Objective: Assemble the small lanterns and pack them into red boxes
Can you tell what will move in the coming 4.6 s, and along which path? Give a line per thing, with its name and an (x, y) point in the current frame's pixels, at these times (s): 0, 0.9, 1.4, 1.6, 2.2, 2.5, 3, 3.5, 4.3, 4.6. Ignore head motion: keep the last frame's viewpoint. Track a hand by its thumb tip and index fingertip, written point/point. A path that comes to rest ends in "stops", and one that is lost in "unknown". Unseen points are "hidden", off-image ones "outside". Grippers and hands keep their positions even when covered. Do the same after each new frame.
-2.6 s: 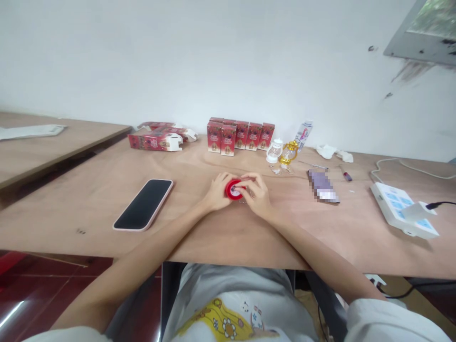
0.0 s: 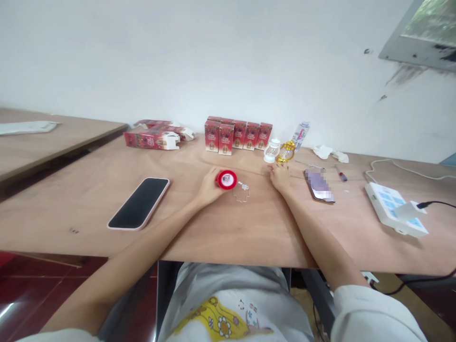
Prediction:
red mini lantern: (227, 180) (231, 184) (224, 176) (223, 174) (225, 175) (226, 176) (221, 173) (219, 172) (223, 175) (228, 181)
small white battery cover: (244, 186) (244, 186) (244, 186) (244, 186) (241, 183) (240, 188) (240, 188) (223, 192) (239, 179) (233, 180)
left hand: (233, 186)/(230, 174) (236, 190)/(234, 177) (226, 180)/(226, 173) (230, 180)/(224, 170) (231, 182)/(225, 171) (231, 184)/(226, 173) (227, 179)/(220, 170) (226, 177)/(217, 170) (227, 181)/(221, 172) (232, 186)/(227, 174)
right hand: (272, 169)/(268, 167) (239, 182)/(236, 181) (232, 191)/(218, 178) (246, 179)/(241, 166) (243, 183)/(243, 185) (245, 175)/(244, 171) (234, 192)/(226, 190) (226, 194)/(221, 195) (239, 181)/(237, 175) (238, 183)/(231, 180)

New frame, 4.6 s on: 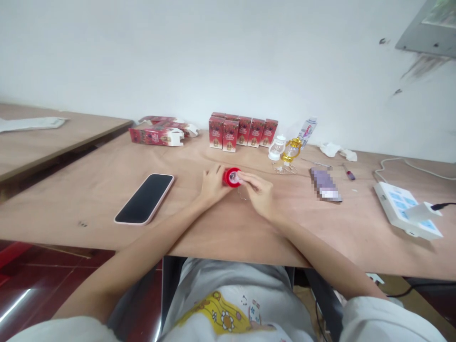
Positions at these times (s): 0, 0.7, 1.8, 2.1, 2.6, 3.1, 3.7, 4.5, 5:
red mini lantern: (232, 178) (234, 179) (237, 181) (239, 183) (238, 184) (237, 183) (235, 177) stops
left hand: (236, 183)/(231, 171) (235, 182)/(232, 172) (241, 188)/(234, 175) (243, 189)/(237, 176) (241, 188)/(236, 176) (241, 191)/(234, 176) (237, 183)/(232, 171) stops
right hand: (242, 180)/(236, 177) (244, 186)/(233, 183) (241, 183)/(242, 172) (241, 182)/(241, 179) (234, 192)/(238, 185) (239, 187)/(239, 185) (250, 175)/(248, 175) (252, 183)/(249, 184) (252, 182)/(250, 183)

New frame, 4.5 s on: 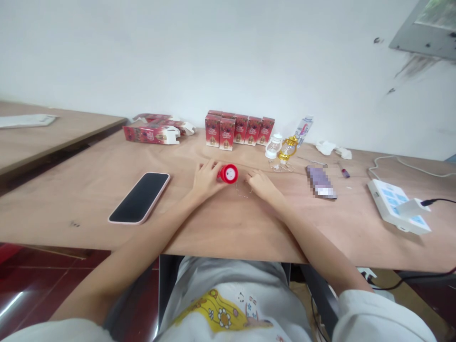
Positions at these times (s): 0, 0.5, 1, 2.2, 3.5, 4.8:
left hand: (230, 180)/(225, 168) (231, 181)/(226, 169) (231, 181)/(226, 168) (231, 182)/(226, 170) (236, 188)/(233, 174) (237, 187)/(231, 175)
right hand: (249, 181)/(246, 182) (249, 180)/(246, 181) (247, 182)/(244, 179) (253, 180)/(245, 178) (238, 174)/(236, 174) (242, 179)/(236, 179)

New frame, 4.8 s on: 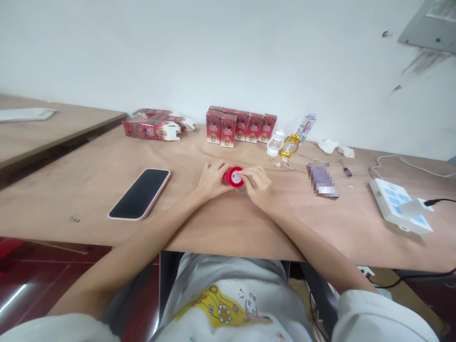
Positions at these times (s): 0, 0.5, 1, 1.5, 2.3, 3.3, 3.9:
red mini lantern: (234, 177) (234, 176) (232, 175) (234, 179) (234, 179) hidden (214, 161)
thin wire lantern handle: (241, 190) (241, 190) (241, 190) (241, 190) (241, 190) (234, 186) (236, 176)
right hand: (244, 176)/(238, 176) (244, 176)/(236, 177) (244, 175)/(235, 173) (244, 177)/(237, 179) (243, 175)/(239, 179) (239, 186)/(238, 189) (241, 176)/(240, 178)

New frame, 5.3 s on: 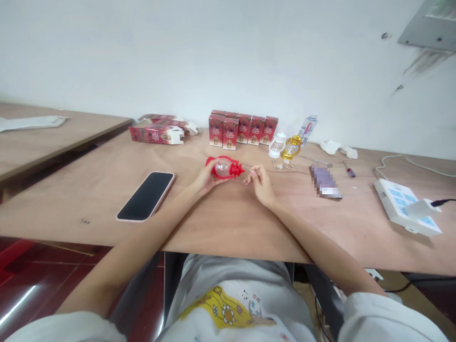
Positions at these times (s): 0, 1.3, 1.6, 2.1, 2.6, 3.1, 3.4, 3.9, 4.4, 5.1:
red mini lantern: (224, 168) (227, 170) (231, 168) (235, 164) (249, 166) (261, 165) (263, 164) stops
thin wire lantern handle: (248, 176) (248, 176) (253, 173) (258, 166) hidden hidden hidden hidden hidden hidden
red cardboard lantern box: (157, 136) (157, 136) (157, 136) (157, 136) (157, 136) (153, 134) (160, 129) (221, 165) (234, 166) (235, 166)
left hand: (220, 159)/(225, 161) (222, 160)/(228, 164) (228, 163)/(226, 162) (233, 168)/(228, 166) (230, 165)/(226, 158) (181, 144)/(181, 141) (181, 141)/(183, 142) (222, 185)/(225, 191) (234, 179)/(235, 180) (238, 180)/(240, 171)
right hand: (252, 170)/(251, 174) (250, 169)/(249, 174) (255, 165)/(254, 172) (245, 174)/(246, 169) (247, 171)/(261, 156) (256, 168)/(268, 157) (251, 178)/(254, 165) (234, 187)/(237, 167) (236, 186)/(240, 167) (242, 176)/(240, 172)

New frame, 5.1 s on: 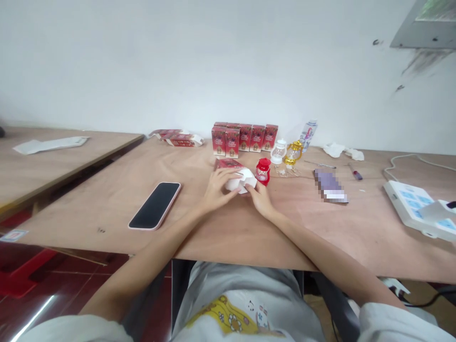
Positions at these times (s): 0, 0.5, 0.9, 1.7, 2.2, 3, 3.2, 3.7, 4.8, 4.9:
left hand: (240, 187)/(242, 179) (242, 196)/(244, 183) (242, 199)/(242, 186) (239, 192)/(241, 180) (239, 192)/(240, 179) (241, 199)/(243, 181) (239, 193)/(243, 178) (239, 192)/(241, 179) (243, 202)/(243, 180) (244, 198)/(240, 174)
right hand: (245, 183)/(243, 179) (245, 191)/(245, 185) (250, 183)/(253, 175) (247, 185)/(247, 178) (248, 186)/(244, 179) (242, 188)/(249, 184) (242, 188)/(249, 181) (241, 187)/(247, 178) (239, 191)/(243, 176) (238, 191)/(240, 180)

